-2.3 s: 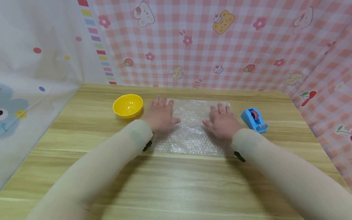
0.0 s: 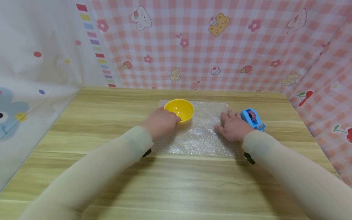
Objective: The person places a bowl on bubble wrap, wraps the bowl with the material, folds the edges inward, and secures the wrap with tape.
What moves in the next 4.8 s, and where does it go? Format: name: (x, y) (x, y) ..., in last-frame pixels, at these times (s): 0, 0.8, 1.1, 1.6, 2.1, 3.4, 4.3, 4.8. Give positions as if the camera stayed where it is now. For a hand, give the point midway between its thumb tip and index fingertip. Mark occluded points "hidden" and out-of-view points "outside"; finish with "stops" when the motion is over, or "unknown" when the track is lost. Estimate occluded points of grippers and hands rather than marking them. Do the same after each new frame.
yellow plastic bowl: (179, 111) (192, 118) stops
left hand: (177, 125) (188, 133) (188, 133) (188, 133) (188, 133) (190, 133) (170, 113) (161, 109)
right hand: (216, 119) (218, 114) (218, 113) (219, 106) (212, 109) (193, 118) (187, 119) (186, 120)

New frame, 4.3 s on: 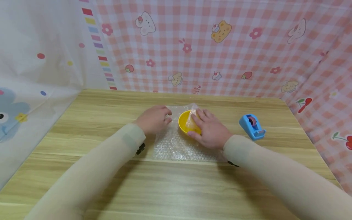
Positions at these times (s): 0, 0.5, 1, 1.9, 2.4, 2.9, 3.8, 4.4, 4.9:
left hand: (172, 117) (162, 113) (163, 113) (168, 105) (167, 104) (176, 107) (185, 117) (189, 122) (195, 118)

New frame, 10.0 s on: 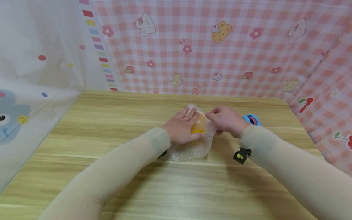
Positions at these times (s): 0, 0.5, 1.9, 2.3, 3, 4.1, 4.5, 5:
clear bubble wrap sheet: (193, 134) (193, 135) (189, 134) (188, 135) (187, 135) (186, 136) stops
right hand: (205, 116) (210, 120) (195, 127) (193, 127) (187, 124) stops

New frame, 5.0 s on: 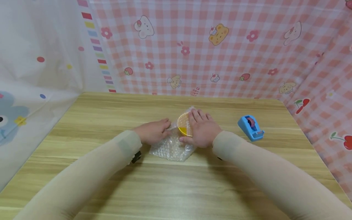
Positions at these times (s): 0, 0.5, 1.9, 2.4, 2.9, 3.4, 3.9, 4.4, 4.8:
clear bubble wrap sheet: (183, 136) (182, 136) (180, 132) (180, 131) (180, 131) (181, 130) (182, 130) stops
left hand: (171, 125) (168, 127) (158, 133) (157, 133) (159, 131) (161, 127) (163, 123) (167, 121) (170, 119)

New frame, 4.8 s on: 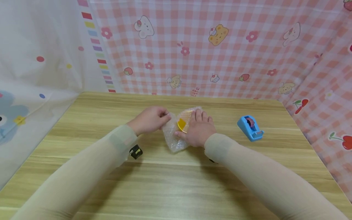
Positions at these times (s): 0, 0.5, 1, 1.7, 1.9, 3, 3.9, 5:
left hand: (170, 119) (175, 116) (179, 115) (180, 111) (179, 113) (185, 122) (190, 117) (192, 120)

